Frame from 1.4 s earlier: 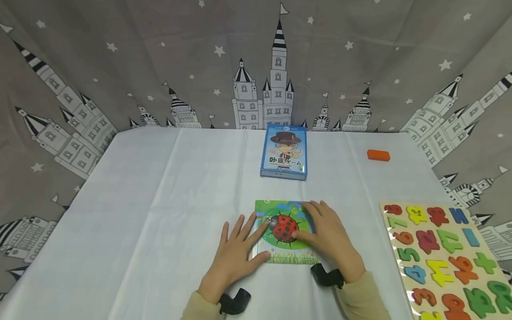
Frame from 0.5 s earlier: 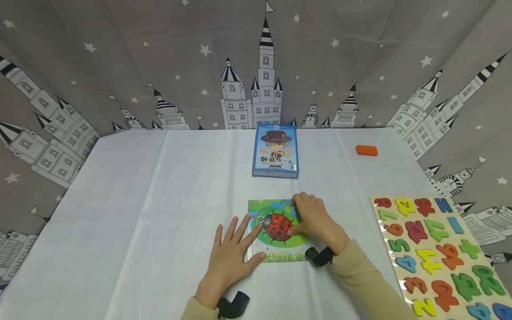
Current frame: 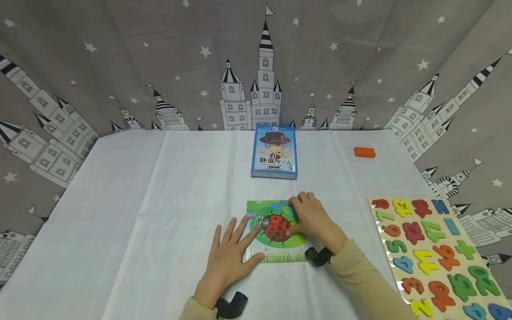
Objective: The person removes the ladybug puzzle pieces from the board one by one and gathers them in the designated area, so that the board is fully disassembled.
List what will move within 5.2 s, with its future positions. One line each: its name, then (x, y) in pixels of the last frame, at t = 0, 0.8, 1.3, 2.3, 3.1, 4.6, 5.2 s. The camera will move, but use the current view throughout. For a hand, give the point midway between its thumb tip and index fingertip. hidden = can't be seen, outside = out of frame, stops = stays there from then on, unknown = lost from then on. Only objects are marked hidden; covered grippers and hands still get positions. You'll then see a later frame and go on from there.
blue and green corner puzzle piece: (290, 209) (290, 209) (296, 210) (322, 206) (351, 212) stops
blue, green and red edge puzzle piece: (274, 210) (274, 210) (274, 210) (274, 210) (275, 209) (276, 210) (328, 209)
right hand: (278, 218) (278, 217) (289, 206) (304, 202) (276, 214) (277, 213) (329, 207)

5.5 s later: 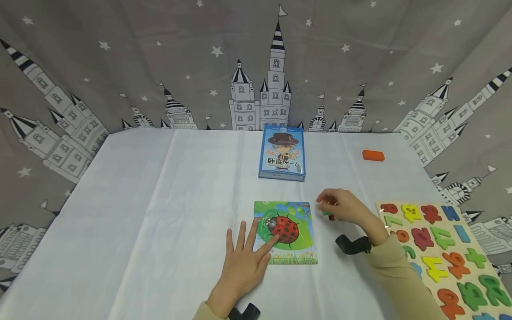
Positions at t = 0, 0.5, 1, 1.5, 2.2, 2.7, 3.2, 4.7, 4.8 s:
green corner puzzle piece with ladybug eye: (263, 211) (262, 211) (262, 211) (263, 210) (302, 203) (317, 211) stops
right hand: (308, 205) (261, 215) (260, 214) (260, 212) (299, 203) (311, 205) (291, 230) (294, 239) (297, 239)

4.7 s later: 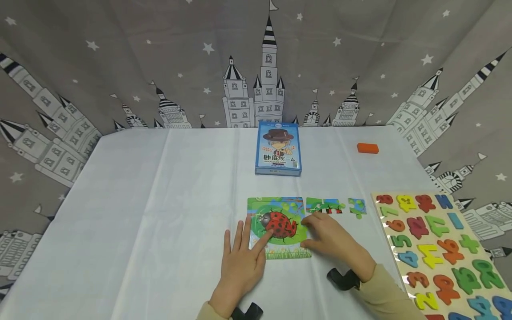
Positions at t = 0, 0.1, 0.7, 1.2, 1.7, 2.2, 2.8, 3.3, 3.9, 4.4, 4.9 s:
red and light green edge puzzle piece: (296, 226) (297, 227) (362, 227) stops
red black-spotted center puzzle piece: (278, 226) (278, 226) (278, 226) (278, 226) (276, 225) (297, 221) (338, 227) stops
green edge puzzle piece with ladybug head: (258, 225) (258, 225) (258, 225) (258, 225) (258, 225) (258, 225) (258, 225) (258, 226) (259, 225) (259, 226) (304, 221)
right hand: (291, 234) (295, 234) (356, 229) (293, 221) (273, 226) (294, 223) (333, 226) (262, 223) (255, 222) (256, 224) (298, 219)

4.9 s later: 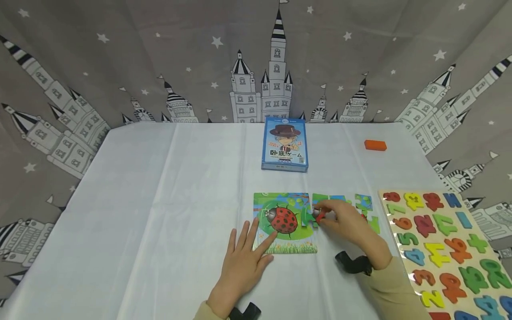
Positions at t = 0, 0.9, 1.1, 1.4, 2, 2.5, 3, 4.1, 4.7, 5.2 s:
green edge puzzle piece with ladybug head: (312, 217) hidden hidden hidden (326, 221) stops
light green corner puzzle piece with grass: (306, 244) (304, 243) (304, 243) (305, 242) (314, 240) (378, 247) stops
green edge puzzle piece with grass and ladybug legs: (286, 244) (286, 244) (286, 244) (286, 244) (286, 244) (286, 244) (286, 244) (324, 238) (351, 246) (350, 247)
right hand: (305, 215) (292, 233) (290, 236) (292, 238) (305, 236) (364, 247) (290, 236) (318, 238) (329, 240) (262, 238)

